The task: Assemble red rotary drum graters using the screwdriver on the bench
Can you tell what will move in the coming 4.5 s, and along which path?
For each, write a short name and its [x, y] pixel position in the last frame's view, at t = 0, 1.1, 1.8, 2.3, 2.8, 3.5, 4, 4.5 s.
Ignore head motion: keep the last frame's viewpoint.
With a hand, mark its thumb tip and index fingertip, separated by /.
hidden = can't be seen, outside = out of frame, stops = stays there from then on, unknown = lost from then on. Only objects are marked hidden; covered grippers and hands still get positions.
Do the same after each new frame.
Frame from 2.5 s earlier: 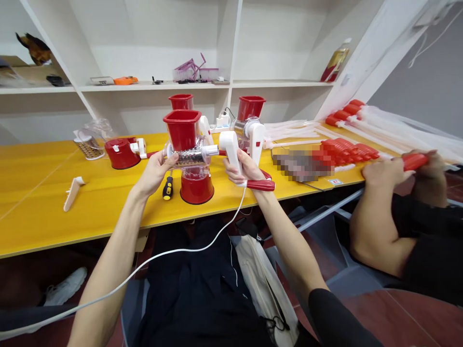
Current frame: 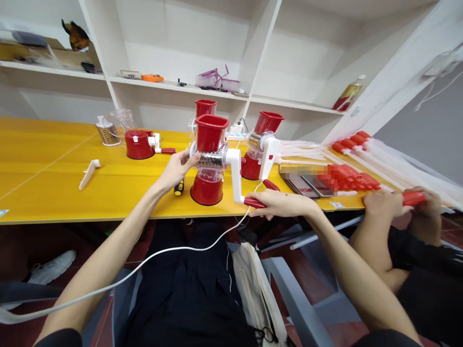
red rotary drum grater: [209, 162] [202, 159] [201, 157] [212, 148] [212, 145] [214, 143] [213, 137] [213, 138]
red rotary drum grater: [262, 147] [262, 147] [262, 147] [260, 141] [254, 137] stops
white crank with red grip: [236, 177] [234, 133] [230, 170] [235, 156] [236, 154] [231, 138] [228, 132] [232, 134]
left hand: [203, 155]/[204, 157] [194, 159]/[195, 163] [192, 155]/[196, 156] [202, 144]/[205, 146] [206, 143]/[209, 145] [219, 175]/[204, 166] [216, 164]/[202, 160] [182, 182]/[173, 182]
right hand: [246, 214]/[251, 210] [253, 116]/[254, 119] [239, 184]/[240, 174] [251, 146]/[268, 133] [246, 136]/[262, 128] [215, 149]/[226, 130] [213, 140]/[223, 129] [210, 150]/[211, 139]

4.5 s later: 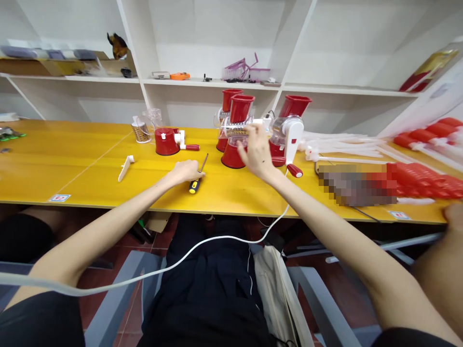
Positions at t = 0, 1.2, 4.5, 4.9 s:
black and yellow screwdriver: [197, 180] [219, 169] stops
red grater base with white knob: [167, 142] [166, 139] [194, 159] [194, 159]
clear plastic grater housing: [153, 120] [153, 120] [251, 165] [249, 165]
left hand: [204, 177]/[195, 176] [177, 148]/[156, 141] [173, 138]/[170, 125] [171, 135]/[164, 132]
right hand: [234, 144]/[235, 132] [216, 171]/[210, 164] [235, 179]/[252, 149] [246, 187]/[247, 153]

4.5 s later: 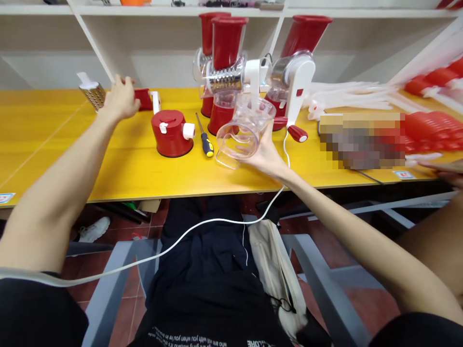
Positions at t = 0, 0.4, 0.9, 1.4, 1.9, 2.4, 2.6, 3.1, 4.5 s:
black and yellow screwdriver: [205, 141] [205, 141] [205, 141] [205, 141] [205, 141] [205, 141] [205, 141] [205, 140] [258, 209]
clear plastic grater housing: [244, 132] [242, 132] [238, 138] [227, 144] [227, 143] [244, 127] stops
red hollow food pusher: [143, 99] [142, 97] [101, 114] [169, 163] [170, 161] [172, 159] [171, 160] [170, 160] [176, 172]
left hand: [139, 101]/[131, 81] [138, 98]/[127, 95] [78, 117]/[82, 113] [158, 168]/[164, 165] [182, 171]/[161, 147] [185, 171]/[165, 150] [184, 172]/[164, 151] [183, 173]/[164, 152] [184, 179]/[166, 152]
right hand: [225, 152]/[245, 110] [238, 162]/[239, 116] [237, 170]/[236, 127] [223, 174]/[228, 125] [223, 172]/[245, 118] [237, 144]/[259, 107] [254, 150]/[278, 118] [202, 156]/[197, 142] [270, 229]/[263, 213]

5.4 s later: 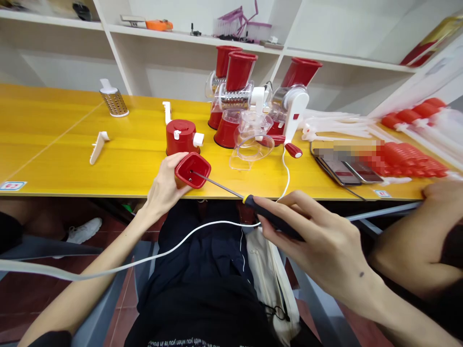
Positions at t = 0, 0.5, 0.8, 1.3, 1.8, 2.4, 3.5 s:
black and yellow screwdriver: [255, 203] [263, 179] [265, 181] [281, 183] [283, 187] [285, 191] [332, 167]
red hollow food pusher: [192, 171] [191, 161] [191, 161] [197, 164] stops
small dark screw: [192, 172] [195, 148] [197, 147] [205, 136] [205, 139] [204, 142] [232, 130]
left hand: [195, 182]/[188, 155] [200, 176]/[185, 151] [198, 177]/[182, 150] [208, 140]/[199, 129] [209, 133]/[203, 140] [209, 138]/[202, 146] [241, 123]/[225, 134]
right hand: [263, 213]/[255, 198] [270, 188]/[265, 177] [269, 189]/[265, 179] [284, 191]/[279, 181] [287, 198]/[282, 186] [291, 201]/[285, 189] [361, 180]/[373, 163]

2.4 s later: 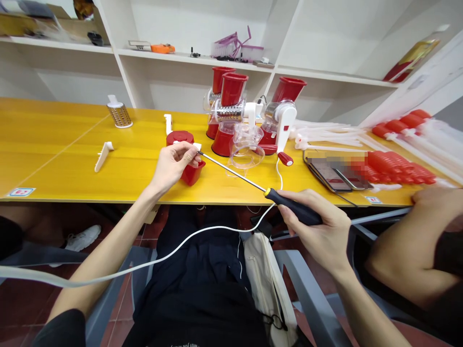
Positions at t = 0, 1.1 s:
black and yellow screwdriver: [273, 196] [313, 174]
small dark screw: [199, 152] [224, 141]
left hand: [203, 148]/[198, 156] [231, 136]/[218, 145]
right hand: [278, 205]/[274, 194] [337, 186]/[349, 171]

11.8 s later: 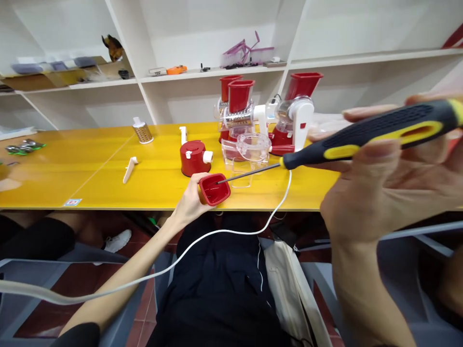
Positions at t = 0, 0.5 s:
black and yellow screwdriver: [318, 153] [251, 176]
right hand: [361, 153]/[409, 106] [252, 188]/[276, 148]

